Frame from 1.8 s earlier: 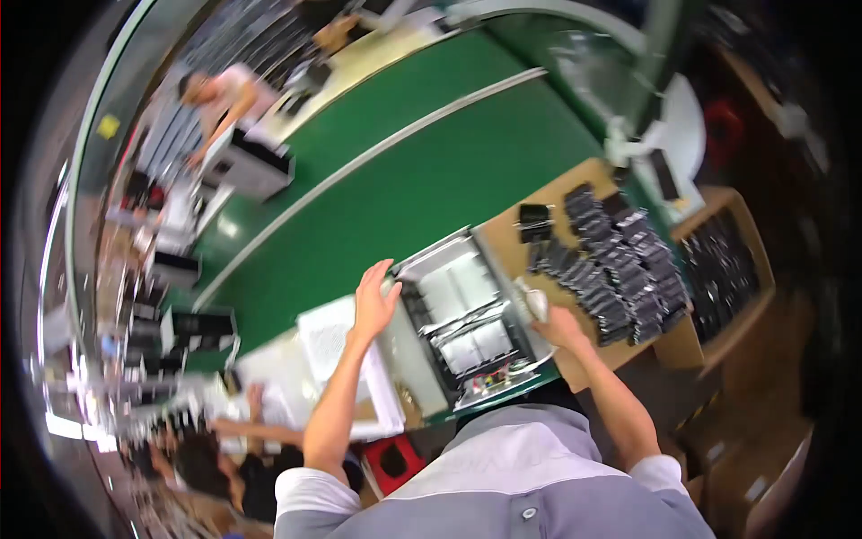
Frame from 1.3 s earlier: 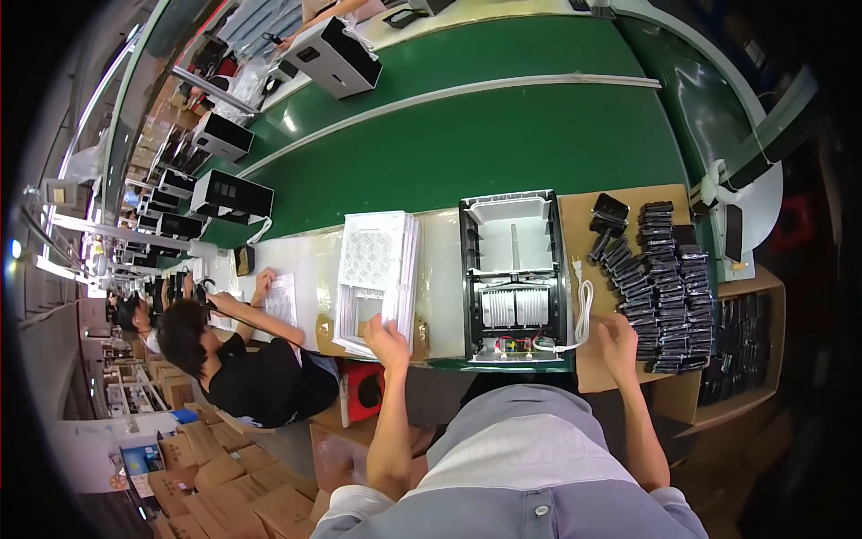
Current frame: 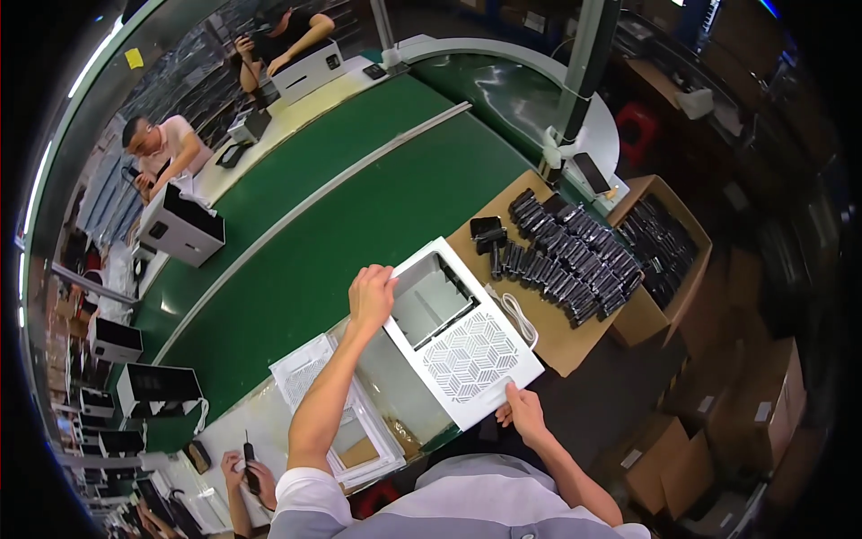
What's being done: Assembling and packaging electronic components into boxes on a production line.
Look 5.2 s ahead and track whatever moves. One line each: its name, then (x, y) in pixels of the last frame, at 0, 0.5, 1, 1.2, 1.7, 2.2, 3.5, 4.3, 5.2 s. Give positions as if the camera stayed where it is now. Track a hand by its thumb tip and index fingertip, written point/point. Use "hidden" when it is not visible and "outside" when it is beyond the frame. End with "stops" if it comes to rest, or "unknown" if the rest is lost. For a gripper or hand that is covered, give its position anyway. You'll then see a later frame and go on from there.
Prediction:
white and black appliance housing with power cord: (455, 330) (455, 330) (444, 327) (452, 319) (455, 325) (455, 323) (425, 318) (404, 313) (404, 313)
white perforated grille cover: (455, 333) (449, 330) (445, 329) (448, 325) (452, 329) (422, 332) hidden hidden hidden
black OWAAE control panel: hidden hidden hidden hidden hidden hidden hidden (574, 325) (551, 305)
black OWAAE control panel: hidden hidden hidden hidden hidden hidden hidden (585, 322) (586, 299)
left hand: (394, 280)/(391, 271) (386, 282)/(383, 278) (410, 275)/(404, 264) (412, 269)/(405, 259) (409, 268)/(402, 253) (390, 272)/(385, 255) (375, 319)/(370, 319) (453, 305)/(456, 302) (544, 306)/(540, 312)
right hand: (510, 384)/(499, 409) (496, 374)/(495, 399) (473, 387)/(485, 381) (403, 402)/(399, 360) (453, 380)/(453, 338) (458, 374)/(455, 329) (565, 314)/(562, 315) (577, 323)/(576, 334) (581, 308)/(581, 317)

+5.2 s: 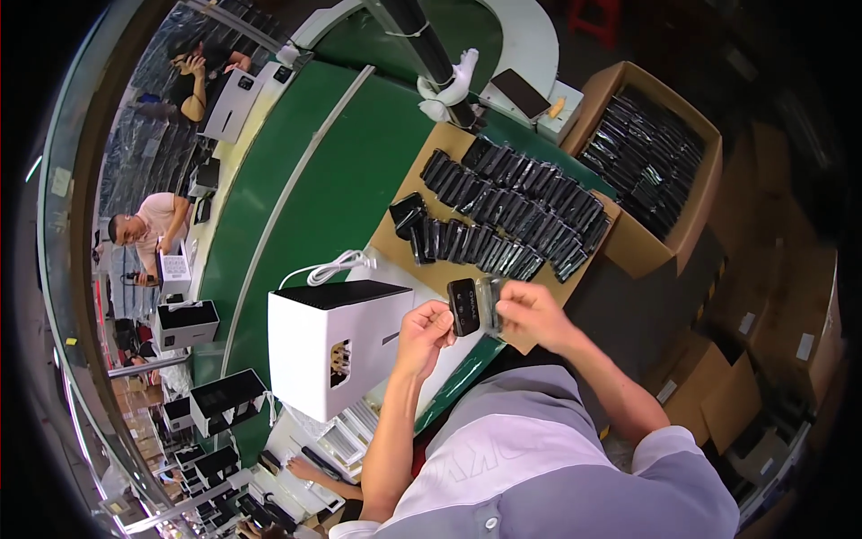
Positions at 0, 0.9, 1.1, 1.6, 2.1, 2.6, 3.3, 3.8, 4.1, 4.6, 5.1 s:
black OWAAE control panel: (463, 307) (437, 348) (436, 350) (411, 335) (423, 343) (435, 358) (421, 339) (426, 331) (418, 352) (390, 344) (363, 350)
black OWAAE control panel: (490, 305) (513, 253) stops
left hand: (452, 313)/(453, 317) (411, 349)/(418, 341) (418, 346)/(420, 345) (397, 347)/(399, 345) (406, 362)/(403, 349) (414, 372)/(409, 348) (414, 368)/(406, 359) (364, 380)/(349, 367) (288, 346)/(291, 339) (294, 366)/(307, 362) (297, 351)/(291, 337)
right hand: (499, 305)/(504, 314) (446, 338)/(453, 345) (439, 343)/(448, 347) (438, 348)/(444, 339) (446, 331)/(438, 313) (446, 335)/(443, 331) (471, 330)/(465, 320) (432, 331)/(438, 338) (423, 345)/(433, 359) (389, 342)/(404, 352) (362, 354)/(379, 357)

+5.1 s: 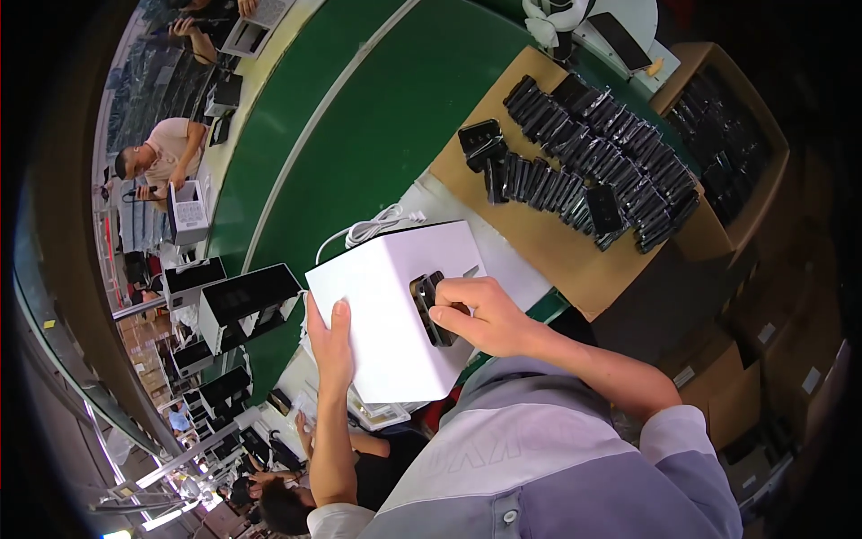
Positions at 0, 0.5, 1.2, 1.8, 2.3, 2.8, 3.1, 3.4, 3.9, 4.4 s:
white and black appliance housing with power cord: (393, 310) (394, 311) (394, 311) (400, 315) (399, 305) (309, 107) (293, 18) (295, 37) (281, 50) (281, 50)
white and black appliance housing with power cord: (249, 307) (249, 307) (249, 307) (249, 307) (249, 307) (249, 307) (249, 307) (249, 307) (249, 307) (229, 254)
left hand: (341, 301)/(331, 280) (346, 300)/(332, 278) (351, 297)/(330, 272) (346, 298)/(331, 273) (346, 317)/(350, 304) (267, 86)/(271, 91) (249, 12)/(253, 18) (239, 28)/(239, 30) (232, 228)/(199, 188) (207, 260)/(202, 224)
right hand: (436, 313)/(455, 317) (432, 311)/(455, 316) (426, 314)/(452, 311) (440, 346)/(458, 339) (538, 298)/(539, 291) (523, 266)/(530, 265) (525, 278)/(533, 280) (532, 290)/(541, 290) (534, 274)/(538, 270) (487, 276)/(487, 279)

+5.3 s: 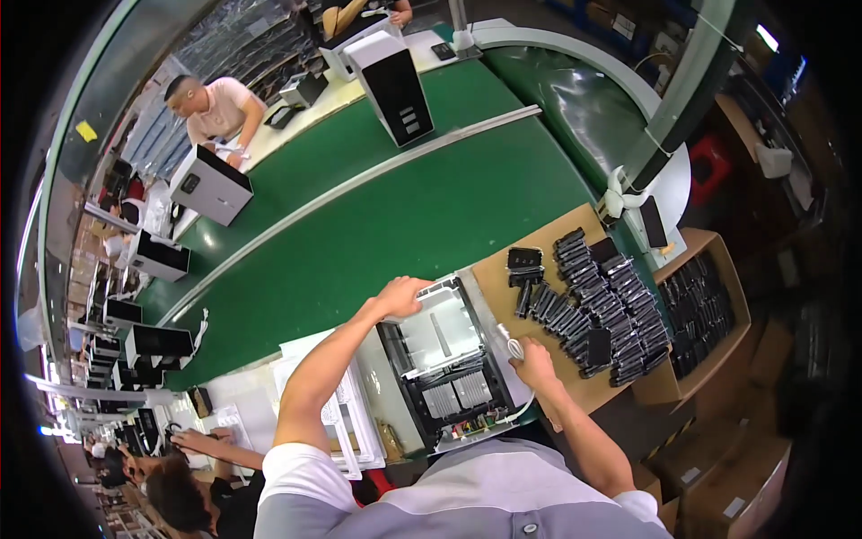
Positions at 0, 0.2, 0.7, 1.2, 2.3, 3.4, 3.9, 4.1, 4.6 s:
white perforated grille cover: (327, 415) (327, 415) (322, 408) (318, 407) (477, 362) (453, 362) (458, 364) (448, 364) (454, 360)
left hand: (417, 302)/(442, 282) (389, 314)/(381, 289) (352, 425)/(341, 425) (353, 426)/(341, 426) (402, 308)/(399, 291) (413, 295)/(414, 283) (427, 298)/(431, 272) (435, 296)/(435, 269) (439, 288)/(436, 278)
right hand: (511, 363)/(519, 349) (526, 366)/(531, 347) (528, 366)/(525, 353) (528, 373)/(528, 360) (539, 421)/(527, 410) (473, 434)/(464, 447) (476, 435)/(467, 448) (475, 438)/(467, 450) (399, 429)/(396, 404)

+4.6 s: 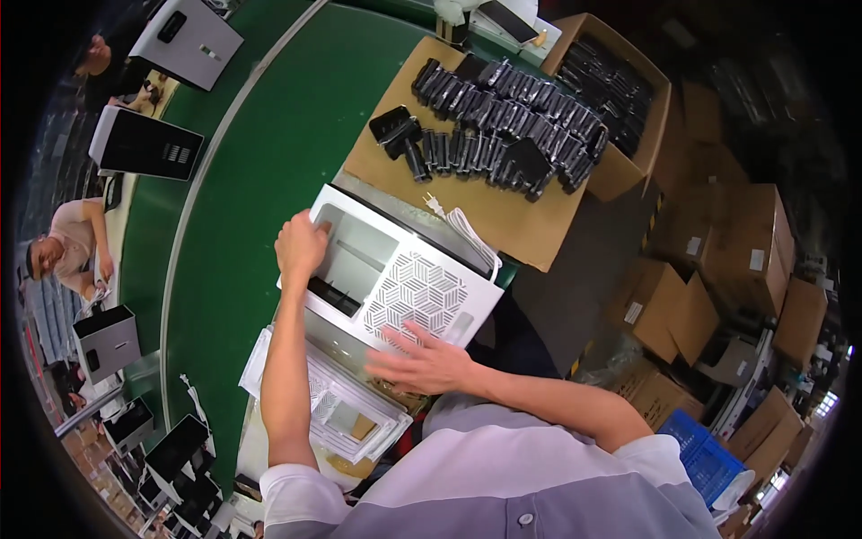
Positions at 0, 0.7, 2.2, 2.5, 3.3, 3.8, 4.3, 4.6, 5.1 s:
white and black appliance housing with power cord: (393, 278) (393, 284) (354, 286) stops
black OWAAE control panel: (528, 160) (528, 160) (539, 201) (528, 248) (547, 278) (547, 276) (513, 261) (511, 253) (509, 261)
left hand: (324, 225)/(315, 219) (319, 227)/(300, 198) (291, 304)/(270, 299) (515, 262)/(502, 238) (519, 287)/(503, 257) (519, 291)/(511, 276) (500, 291)/(494, 278) (505, 283)/(505, 276) (504, 302)/(519, 290)
right hand: (397, 387)/(370, 368) (428, 343)/(410, 309) (572, 177)/(562, 188) (568, 203)/(555, 222) (579, 250)/(584, 245) (574, 236)/(562, 229) (544, 239)/(544, 253) (533, 252)/(542, 247) (530, 254)/(526, 264)

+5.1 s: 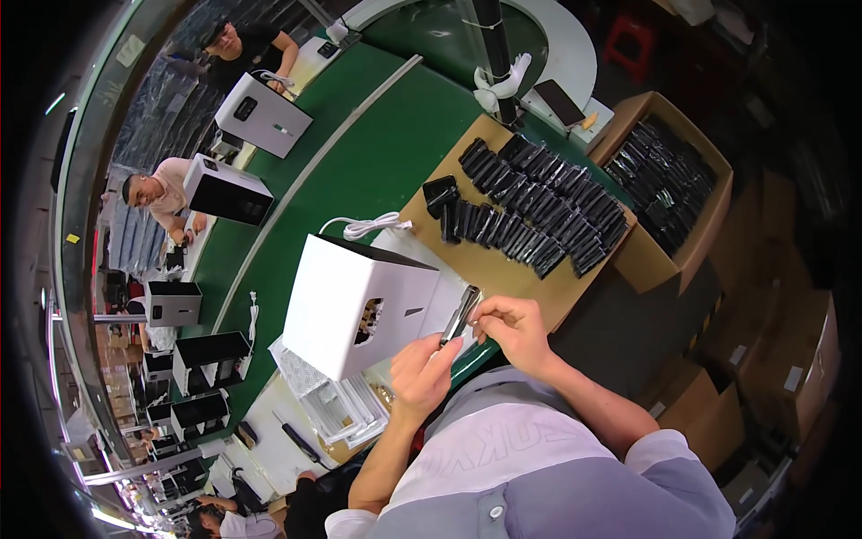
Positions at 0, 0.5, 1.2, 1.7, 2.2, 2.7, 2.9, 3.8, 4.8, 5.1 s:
white and black appliance housing with power cord: (356, 305) (356, 305) (361, 328) (357, 324) (358, 326) (357, 326) (357, 327) (357, 327) (352, 298) (314, 166)
black OWAAE control panel: (461, 317) (463, 303) (424, 316) (392, 310) (387, 311) (388, 315) (390, 315) (393, 317) (400, 290) (353, 166)
left hand: (445, 345)/(452, 339) (374, 333)/(369, 310) (313, 314)/(325, 315) (313, 298)/(309, 288) (316, 298)/(313, 289) (321, 301)/(313, 286) (327, 302)/(315, 282) (325, 296)/(313, 274) (321, 271)/(326, 273) (287, 139)/(288, 149)
right hand: (478, 316)/(474, 323) (469, 300)/(476, 308) (425, 313)/(438, 322) (393, 311)/(407, 317) (388, 313)/(401, 316) (388, 321)/(404, 318) (389, 322)/(405, 318) (399, 342)/(405, 336) (466, 296)/(464, 292) (479, 291)/(479, 280)

